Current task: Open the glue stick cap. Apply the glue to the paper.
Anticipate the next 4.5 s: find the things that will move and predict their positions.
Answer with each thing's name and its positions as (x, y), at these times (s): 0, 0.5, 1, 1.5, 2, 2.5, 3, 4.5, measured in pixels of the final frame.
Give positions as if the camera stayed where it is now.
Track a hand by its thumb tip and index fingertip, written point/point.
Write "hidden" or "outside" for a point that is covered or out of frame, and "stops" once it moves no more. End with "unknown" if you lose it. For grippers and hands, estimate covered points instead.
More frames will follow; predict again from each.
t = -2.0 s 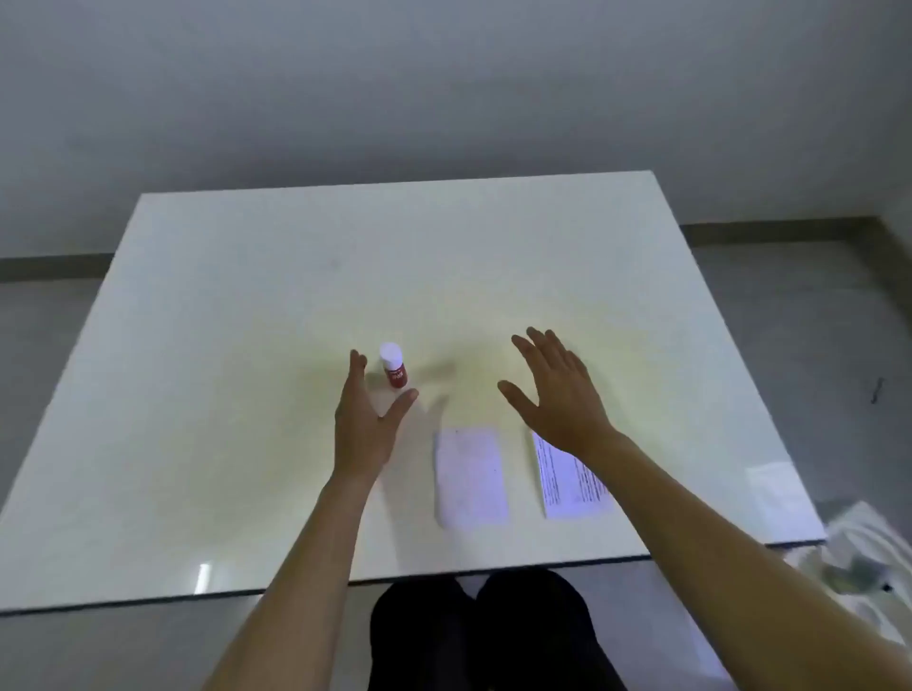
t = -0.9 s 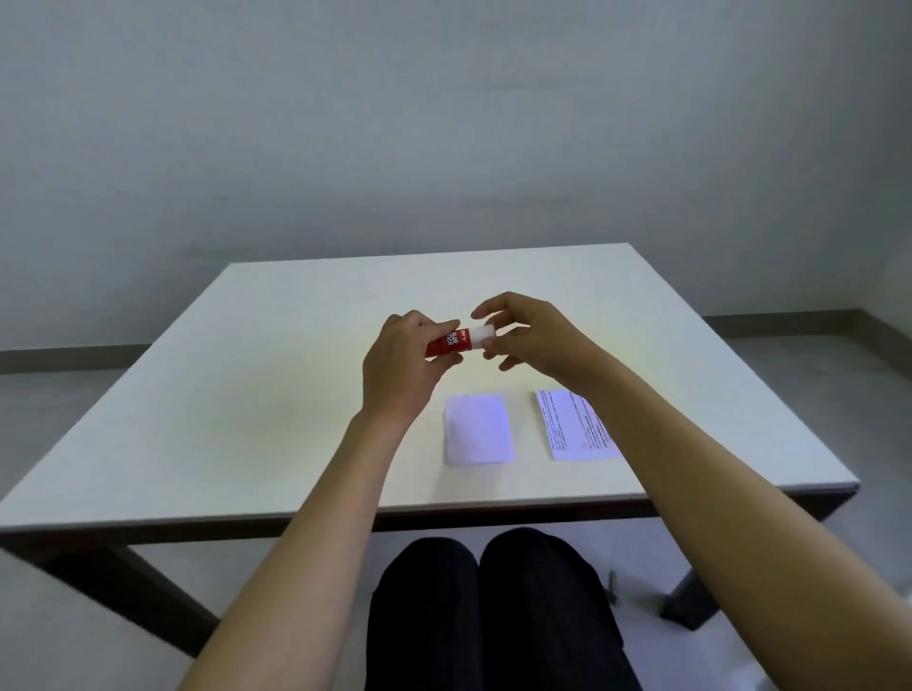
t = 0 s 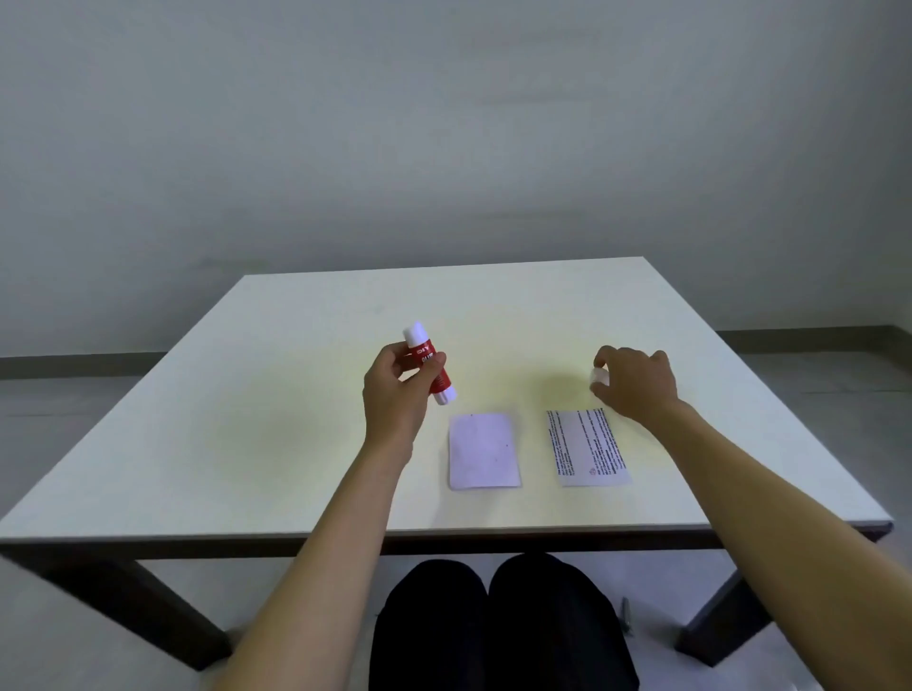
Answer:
red and white glue stick: (430, 365) (476, 351) (493, 357) (487, 349) (486, 358) (533, 365) (488, 405) (537, 444)
left hand: (441, 356)/(427, 349) (482, 340)/(476, 350) (499, 347)/(492, 357) (492, 343)/(487, 348) (491, 356)/(487, 354) (477, 408)/(457, 357) (467, 475)/(460, 407) (468, 477)/(459, 410)
right hand: (598, 374)/(603, 361) (505, 362)/(490, 380) (524, 353)/(507, 401) (510, 357)/(502, 369) (519, 354)/(503, 388) (546, 360)/(542, 369) (481, 408)/(484, 405) (540, 444)/(535, 440)

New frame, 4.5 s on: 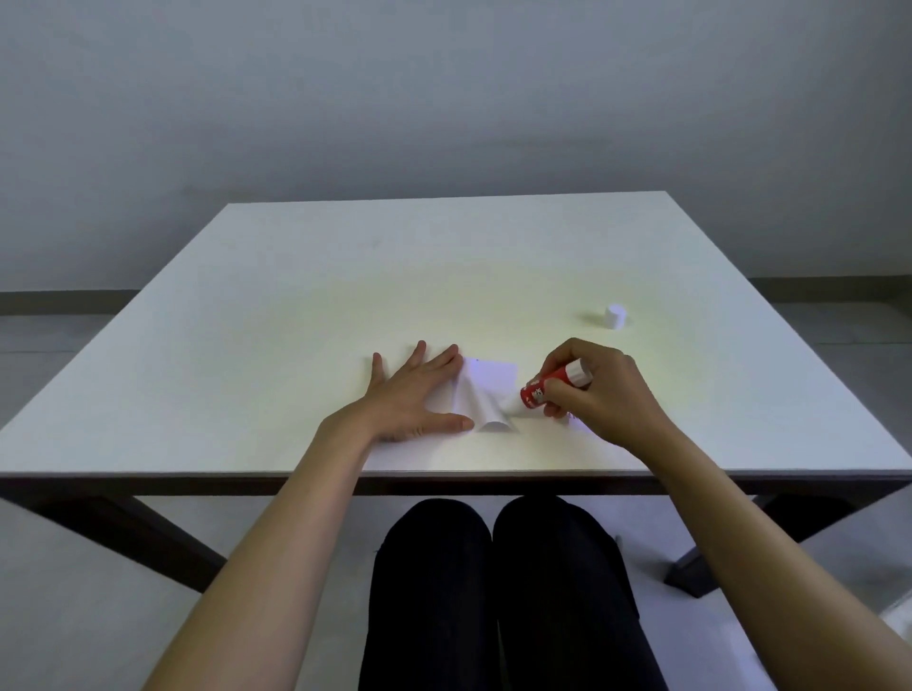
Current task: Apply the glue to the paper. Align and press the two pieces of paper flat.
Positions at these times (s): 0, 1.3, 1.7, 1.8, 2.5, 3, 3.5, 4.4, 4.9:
red and white glue stick: (549, 386) (544, 334) (504, 329) (504, 336) (554, 328) (521, 346) (407, 310) stops
blank white paper slip: (487, 395) (488, 394) (467, 432) (465, 470) (482, 427) (490, 401) (482, 391) (463, 417) (564, 306)
left hand: (471, 420)/(462, 350) (472, 420)/(461, 349) (496, 332)/(494, 295) (492, 349)/(474, 307) (473, 425)/(474, 386) (498, 347)/(496, 325) (411, 291)/(410, 297) (374, 294)/(333, 267) (493, 352)/(499, 363)
right hand: (551, 386)/(547, 382) (547, 331)/(547, 327) (518, 333)/(514, 330) (517, 337)/(513, 331) (569, 329)/(569, 317) (530, 350)/(534, 339) (459, 453)/(486, 445) (492, 479)/(486, 493) (626, 343)/(604, 347)

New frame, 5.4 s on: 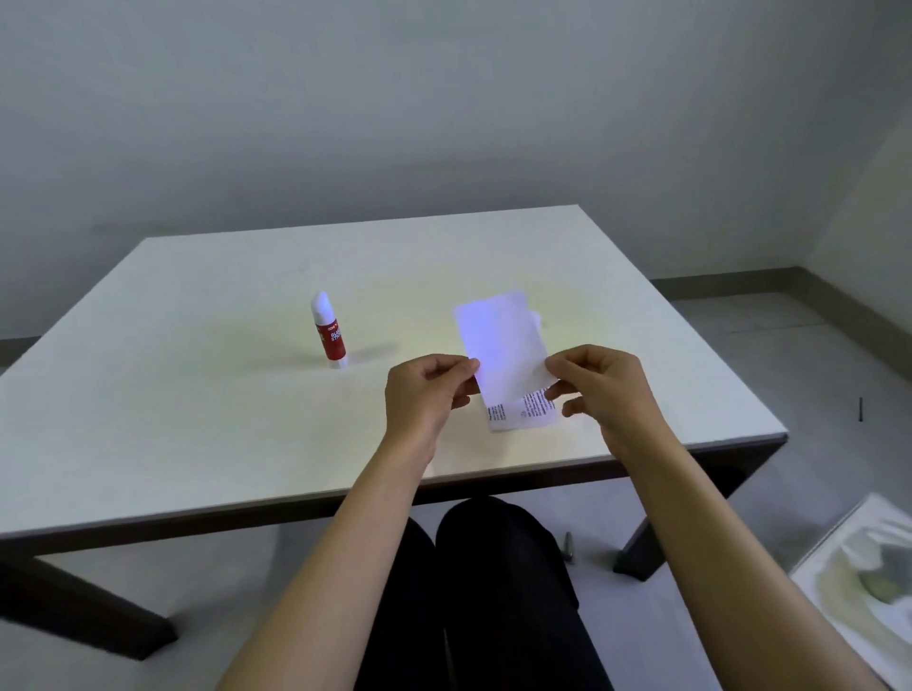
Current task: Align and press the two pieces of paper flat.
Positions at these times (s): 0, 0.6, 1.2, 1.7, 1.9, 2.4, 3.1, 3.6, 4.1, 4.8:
blank white paper slip: (504, 348) (514, 378) (514, 385) (514, 390) (512, 390) (511, 390) (471, 396) (463, 398) stops
left hand: (473, 366)/(473, 369) (482, 387)/(483, 391) (485, 395)/(483, 396) (487, 393)/(477, 364) (492, 395)/(489, 365) (490, 404)/(484, 363) (452, 420)/(454, 371) (454, 426)/(451, 367) (454, 425)/(448, 364) (457, 429)/(446, 360)
right hand: (552, 366)/(547, 371) (555, 402)/(556, 406) (555, 405)/(554, 406) (559, 399)/(541, 383) (561, 397)/(540, 383) (560, 401)/(559, 407) (524, 406)/(523, 420) (473, 403)/(480, 359) (475, 413)/(487, 365) (441, 461)/(440, 397)

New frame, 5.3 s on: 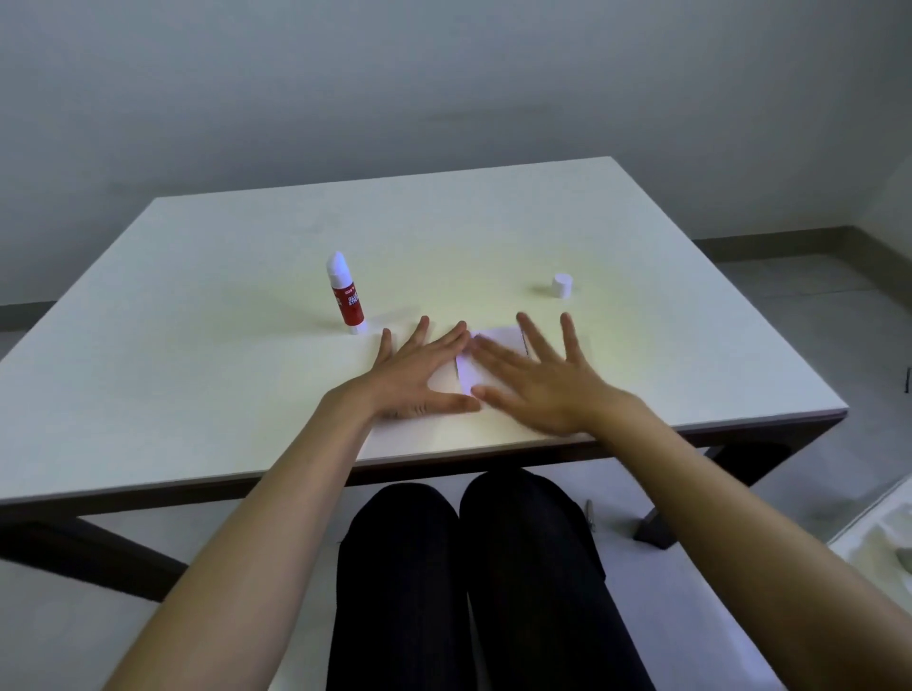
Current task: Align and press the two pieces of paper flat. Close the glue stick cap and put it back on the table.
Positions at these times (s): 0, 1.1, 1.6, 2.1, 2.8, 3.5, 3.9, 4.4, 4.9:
red and white glue stick: (346, 298) (346, 298) (346, 298) (449, 273) (467, 273) (441, 283) (425, 295) (438, 301) (422, 312)
small white glue cap: (561, 285) (561, 285) (561, 285) (561, 285) (561, 285) (540, 283) (526, 281) (469, 266) (449, 294)
left hand: (480, 402)/(470, 326) (478, 401)/(467, 325) (366, 299)/(355, 305) (441, 264)/(453, 256) (469, 261)/(467, 259) (449, 267)/(439, 261) (434, 284)/(434, 303) (453, 306)/(459, 283) (450, 322)/(430, 301)
right hand: (478, 387)/(473, 334) (524, 462)/(516, 384) (495, 405)/(490, 381) (484, 283)/(446, 322) (484, 316)/(497, 312) (465, 313)/(491, 268) (530, 278)/(526, 264) (474, 276)/(464, 254) (444, 291)/(456, 295)

